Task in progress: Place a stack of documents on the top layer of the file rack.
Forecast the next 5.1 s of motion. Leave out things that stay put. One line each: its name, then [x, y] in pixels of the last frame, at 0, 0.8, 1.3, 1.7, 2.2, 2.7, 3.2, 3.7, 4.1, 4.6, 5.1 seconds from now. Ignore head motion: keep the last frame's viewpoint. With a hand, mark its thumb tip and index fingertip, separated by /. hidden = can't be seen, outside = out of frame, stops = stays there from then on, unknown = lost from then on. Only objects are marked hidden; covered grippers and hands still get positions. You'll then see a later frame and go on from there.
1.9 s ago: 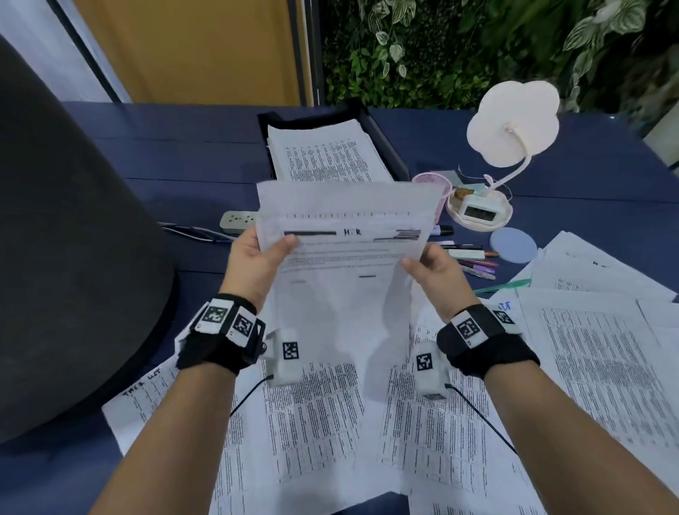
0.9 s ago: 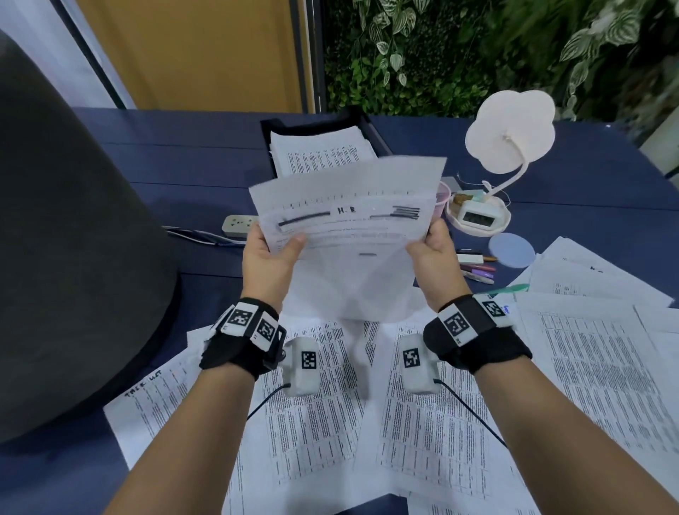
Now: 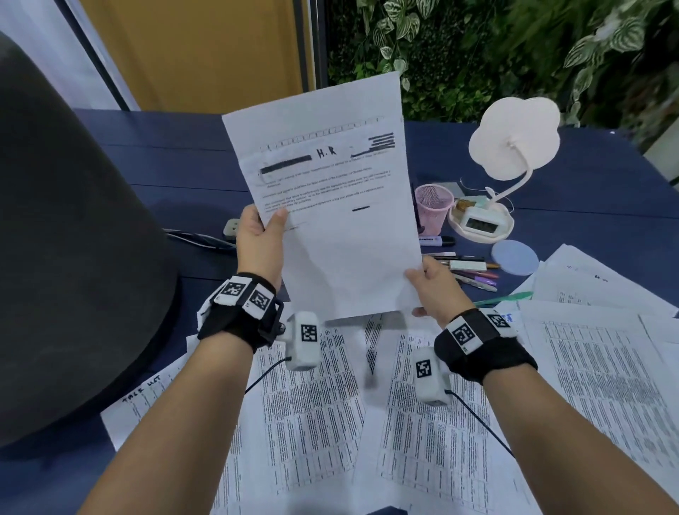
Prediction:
document stack headed H.R.: [333, 202] [337, 175] [338, 188] stops
thick stack of printed tables: [313, 409] [313, 409] [313, 409] [313, 409] [313, 409] [313, 409] [310, 409] [312, 392] [321, 363] [321, 381] [313, 397]
left hand: [283, 211]/[276, 201] [309, 229]/[303, 210] [317, 254]/[313, 239] [303, 315]/[295, 280] [266, 355]/[239, 337] [283, 353]/[257, 311] [272, 348]/[263, 328] [288, 306]/[280, 300] [255, 288]/[220, 271] [253, 335]/[229, 329] [273, 328]/[262, 321]
right hand: [409, 269]/[402, 269] [405, 206]/[404, 191] [415, 230]/[412, 224] [397, 331]/[394, 323] [362, 377]/[364, 338] [359, 378]/[367, 333] [360, 379]/[369, 330] [346, 333]/[351, 329] [365, 315]/[365, 306] [374, 336]/[380, 325] [358, 344]/[367, 336]

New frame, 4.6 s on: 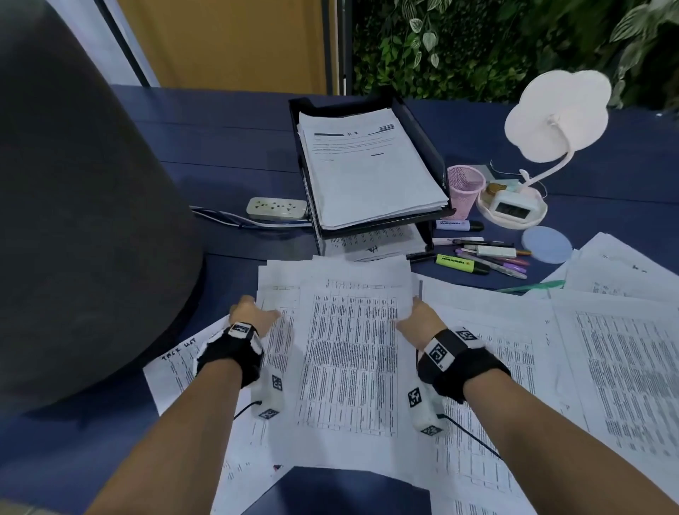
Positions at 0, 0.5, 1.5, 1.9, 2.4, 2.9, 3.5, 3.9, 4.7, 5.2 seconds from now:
thick stack of printed tables: [348, 359] [340, 375] [354, 235] [368, 231] [377, 236] [336, 181] [394, 204] [385, 271] [387, 222] [411, 243]
left hand: [277, 313]/[253, 306] [297, 306]/[285, 299] [304, 229]/[295, 211] [309, 225]/[290, 206] [329, 240]/[321, 221] [299, 221]/[299, 207] [298, 238]/[294, 228] [304, 260]/[299, 247] [320, 212]/[251, 179] [362, 253]/[350, 234]
right hand: [398, 318]/[404, 308] [382, 326]/[390, 318] [409, 233]/[410, 217] [425, 217]/[435, 202] [427, 244]/[434, 222] [444, 252]/[446, 239] [485, 229]/[488, 212] [462, 252]/[469, 240] [457, 227]/[448, 221] [452, 255]/[457, 230]

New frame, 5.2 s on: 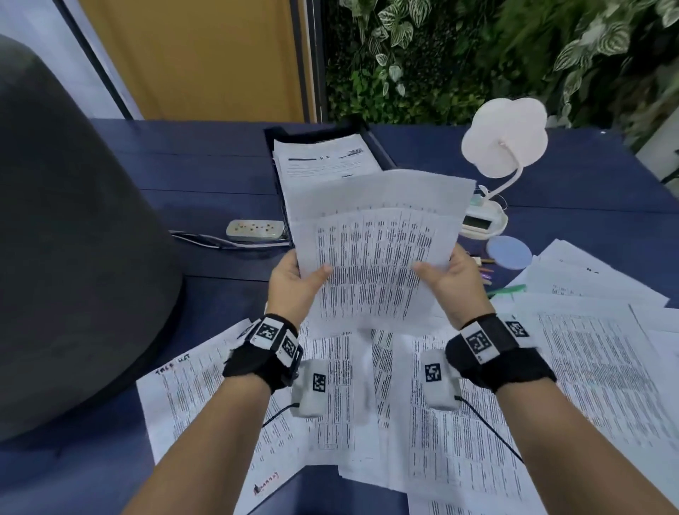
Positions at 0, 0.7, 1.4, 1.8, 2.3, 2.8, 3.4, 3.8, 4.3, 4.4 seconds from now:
thick stack of printed tables: [373, 255] [358, 255] [374, 318] [360, 283] [349, 256] stops
document stack headed Task List: [196, 398] [196, 398] [196, 398] [196, 398] [196, 398] [196, 398] [196, 398] [242, 424] [312, 373] [312, 374]
left hand: [331, 266]/[320, 249] [330, 277]/[324, 269] [348, 321]/[335, 320] [332, 315]/[325, 309] [311, 280]/[302, 270] [310, 275]/[310, 278] [255, 335]/[246, 311] [246, 336]/[244, 332] [275, 323]/[240, 305] [270, 327]/[228, 322]
right hand: [413, 264]/[416, 241] [421, 311]/[416, 305] [438, 350]/[432, 348] [409, 297]/[410, 293] [394, 261]/[394, 252] [395, 254]/[392, 250] [372, 314]/[372, 302] [369, 338]/[371, 308] [364, 331]/[369, 309] [362, 343]/[367, 308]

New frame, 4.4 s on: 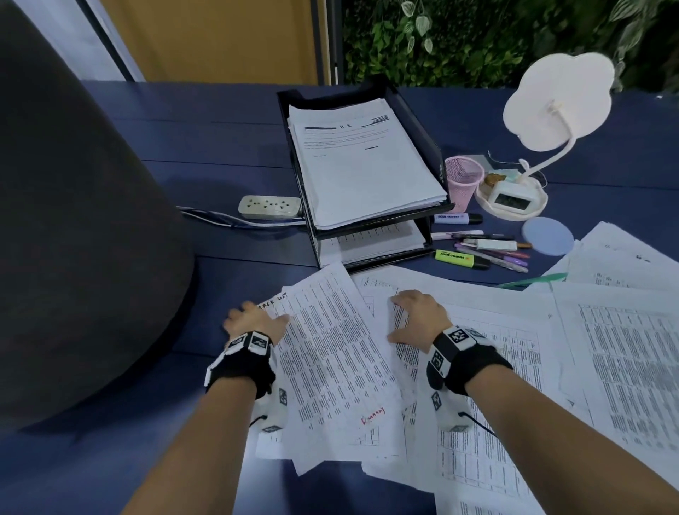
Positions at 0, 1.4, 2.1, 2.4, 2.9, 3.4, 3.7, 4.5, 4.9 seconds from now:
document stack headed Task List: [331, 361] [352, 278] [343, 234] [373, 178] [362, 132] [358, 162] [366, 165] stops
stack of printed table sheets: [486, 409] [486, 409] [486, 409] [486, 409] [486, 409] [486, 409] [486, 409] [486, 409] [483, 394]
left hand: [288, 313]/[244, 307] [308, 263]/[300, 247] [308, 250]/[295, 235] [318, 240]/[290, 216] [322, 202]/[318, 176] [335, 209]/[325, 199] [352, 239]/[346, 215] [454, 342]/[426, 303] [462, 329]/[458, 308]
right hand: [386, 334]/[391, 295] [399, 276]/[396, 263] [404, 285]/[402, 273] [422, 263]/[418, 254] [427, 192]/[426, 184] [421, 192]/[424, 189] [456, 236]/[456, 229] [541, 364]/[556, 336] [545, 373]/[564, 339]

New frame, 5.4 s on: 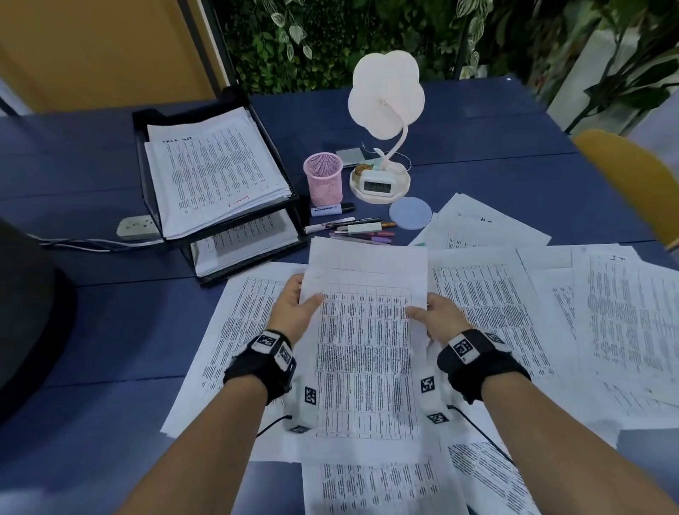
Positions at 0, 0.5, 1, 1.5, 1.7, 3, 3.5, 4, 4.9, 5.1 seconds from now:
stack of printed table sheets: [366, 348] [340, 297] [332, 240] [366, 288] [392, 325] [349, 242] [343, 237] [248, 185] [206, 166] [210, 168]
left hand: [320, 294]/[317, 279] [285, 273]/[285, 257] [280, 244]/[270, 225] [302, 278]/[302, 274] [307, 314]/[293, 309] [307, 248]/[283, 226] [291, 263]/[281, 248] [217, 242]/[194, 227] [180, 223]/[178, 222] [180, 225]/[181, 217]
right hand: [406, 306]/[408, 301] [385, 281]/[389, 273] [371, 244]/[378, 228] [416, 281]/[415, 271] [445, 320]/[442, 317] [400, 249]/[396, 238] [389, 271]/[387, 248] [339, 240]/[331, 236] [274, 185]/[277, 179] [279, 190]/[280, 183]

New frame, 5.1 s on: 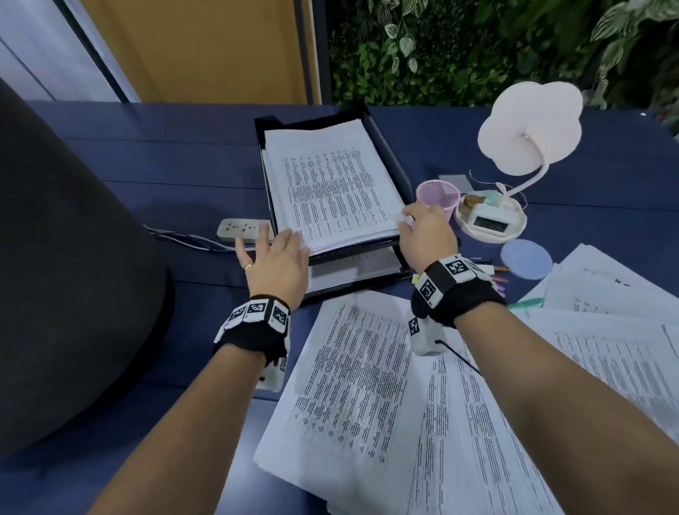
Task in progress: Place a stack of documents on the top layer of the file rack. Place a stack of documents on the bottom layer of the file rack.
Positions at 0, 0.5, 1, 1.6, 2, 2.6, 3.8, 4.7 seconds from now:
thin stack of printed table sheets: [348, 388] [348, 388] [381, 387] [383, 389] [387, 391] [390, 330] [359, 212] [421, 301]
left hand: [301, 245]/[297, 234] [309, 319]/[291, 278] [349, 368]/[315, 348] [349, 377]/[324, 361] [348, 370]/[360, 362] [355, 314]/[346, 287] [328, 258]/[322, 251] [331, 297]/[327, 280]
right hand: [405, 221]/[404, 212] [433, 321]/[434, 302] [444, 367]/[458, 355] [432, 377]/[440, 358] [450, 378]/[455, 360] [437, 331]/[438, 322] [456, 305]/[465, 307] [511, 293]/[519, 282]

